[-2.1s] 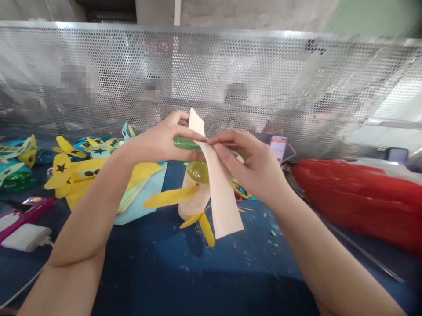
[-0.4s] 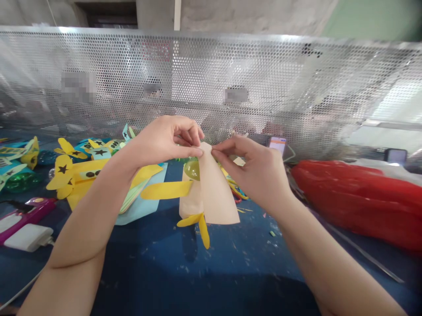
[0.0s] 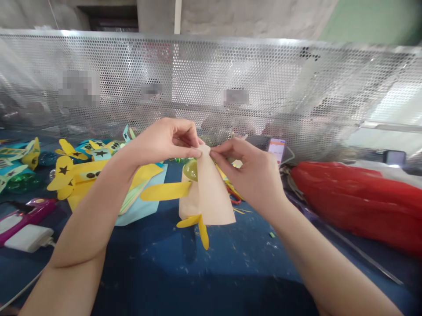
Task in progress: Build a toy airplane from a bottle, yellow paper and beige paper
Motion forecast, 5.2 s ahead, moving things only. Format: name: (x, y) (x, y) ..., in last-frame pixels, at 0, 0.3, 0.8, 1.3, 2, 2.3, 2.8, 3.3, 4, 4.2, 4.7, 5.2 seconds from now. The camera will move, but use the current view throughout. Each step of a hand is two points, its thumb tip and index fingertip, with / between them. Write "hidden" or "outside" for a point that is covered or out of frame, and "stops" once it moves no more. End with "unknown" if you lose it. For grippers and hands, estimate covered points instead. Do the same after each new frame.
beige paper strip: (212, 186) (212, 186) (207, 186) (208, 186) (208, 185) (206, 184) (205, 185) (210, 184) (211, 186) (200, 186) (220, 192) (208, 191)
left hand: (205, 155)/(196, 150) (202, 154)/(195, 150) (199, 152)/(195, 150) (201, 152)/(193, 148) (201, 151)/(197, 147) (201, 153)/(204, 145) (199, 153)/(201, 148) (202, 152)/(207, 145) (201, 152)/(208, 149) (203, 144)/(202, 152) (214, 145)/(206, 161) (203, 151)/(210, 150)

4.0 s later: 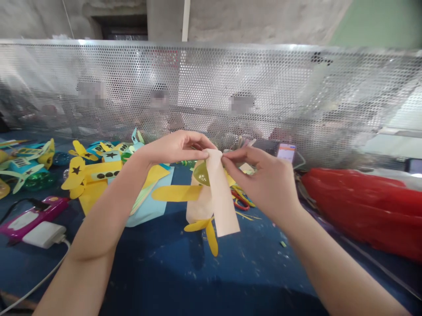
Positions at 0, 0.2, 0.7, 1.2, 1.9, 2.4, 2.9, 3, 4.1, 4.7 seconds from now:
beige paper strip: (222, 191) (210, 190) (231, 197) (219, 196) (207, 190) (214, 193) (217, 190) (217, 191) (204, 186) (205, 188)
left hand: (212, 156)/(218, 153) (214, 149)/(212, 157) (225, 151)/(216, 166) (214, 156)/(220, 155) (210, 147)/(217, 157) (218, 151)/(217, 152) (219, 149)/(209, 151) (219, 149)/(208, 152) (217, 144)/(211, 151) (213, 148)/(203, 151)

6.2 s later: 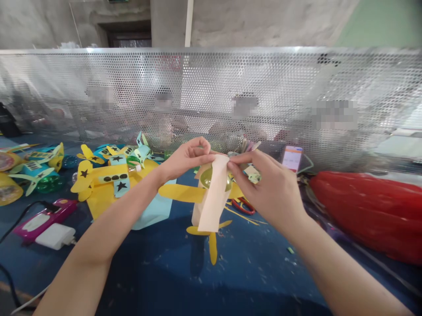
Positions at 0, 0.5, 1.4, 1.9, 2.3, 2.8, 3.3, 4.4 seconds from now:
beige paper strip: (215, 193) (215, 193) (215, 194) (215, 194) (215, 194) (215, 194) (212, 196) (226, 196)
left hand: (219, 156)/(209, 156) (219, 159)/(223, 157) (219, 158)/(221, 156) (219, 158)/(222, 157) (219, 158)/(222, 157) (219, 158)/(222, 156) (218, 156)/(220, 157) (223, 163)/(224, 157)

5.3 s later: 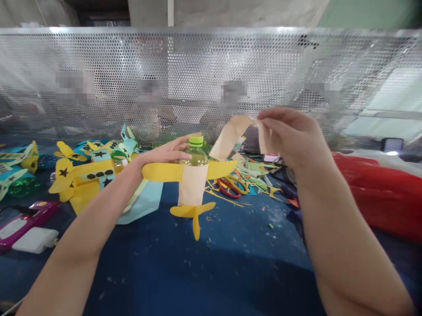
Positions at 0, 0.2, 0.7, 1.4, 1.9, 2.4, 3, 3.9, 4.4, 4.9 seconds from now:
bottle airplane with yellow wings and beige body: (193, 178) (186, 163) (171, 143) (166, 168) stops
beige paper strip: (239, 126) (252, 134) (242, 145) (210, 181) (217, 191) (226, 205) (229, 215) (221, 223) stops
left hand: (194, 157)/(203, 135) (183, 140)/(192, 132) (160, 131)/(156, 130) (182, 146)/(175, 148) (199, 191)/(203, 187) (200, 183)/(201, 181) (223, 228)/(225, 212) (215, 213)/(215, 207) (212, 214)/(212, 204) (217, 206)/(219, 196)
right hand: (262, 120)/(260, 115) (270, 116)/(267, 116) (254, 129)/(251, 129) (226, 160)/(222, 163) (234, 163)/(228, 161) (216, 206)/(223, 202) unknown

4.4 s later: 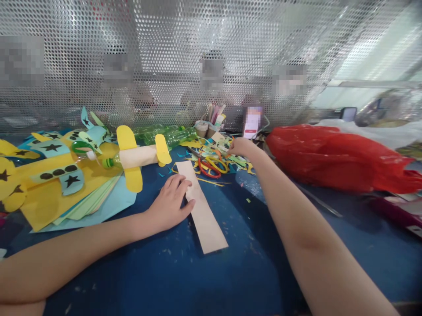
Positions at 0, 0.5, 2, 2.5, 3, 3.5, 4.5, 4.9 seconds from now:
white marker pen: hidden (231, 127) (219, 169) (216, 178) (230, 161) (217, 181) (212, 184) (210, 186)
red-handled scissors: (210, 167) (210, 167) (210, 167) (210, 167) (209, 157) (213, 159) stops
left hand: (191, 199)/(191, 189) (196, 191)/(197, 180) (191, 192)/(191, 183) (198, 208)/(189, 183) (198, 207)/(188, 182) (200, 212)/(188, 181) stops
right hand: (229, 152)/(230, 153) (230, 109)/(226, 117) (207, 159)/(211, 170) (210, 160)/(206, 171) (227, 148)/(222, 157) (198, 177)/(211, 182) (193, 181)/(205, 185) (192, 185)/(204, 189)

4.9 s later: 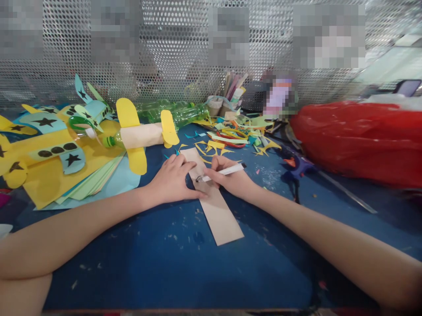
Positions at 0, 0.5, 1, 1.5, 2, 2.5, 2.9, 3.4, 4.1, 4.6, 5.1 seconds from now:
beige paper strip: (212, 197) (212, 197) (212, 197) (212, 200) (206, 186) (199, 208) (209, 210) stops
white marker pen: (224, 172) (228, 170) (229, 164) (228, 165) (235, 159) (229, 163) (226, 167) (222, 172) (222, 168) (223, 166) (224, 163)
left hand: (208, 198)/(196, 166) (208, 198)/(197, 166) (208, 198)/(196, 165) (209, 199)/(198, 167) (207, 194)/(192, 152) (210, 203)/(203, 165) (211, 201)/(200, 163) (211, 205)/(198, 161) stops
right hand: (202, 169)/(215, 174) (209, 168)/(223, 171) (213, 161)/(224, 166) (212, 154)/(222, 165) (224, 147)/(228, 159) (220, 151)/(229, 163) (214, 154)/(228, 165) (208, 164)/(221, 171) (209, 159)/(222, 167) (212, 155)/(223, 165) (213, 152)/(223, 163)

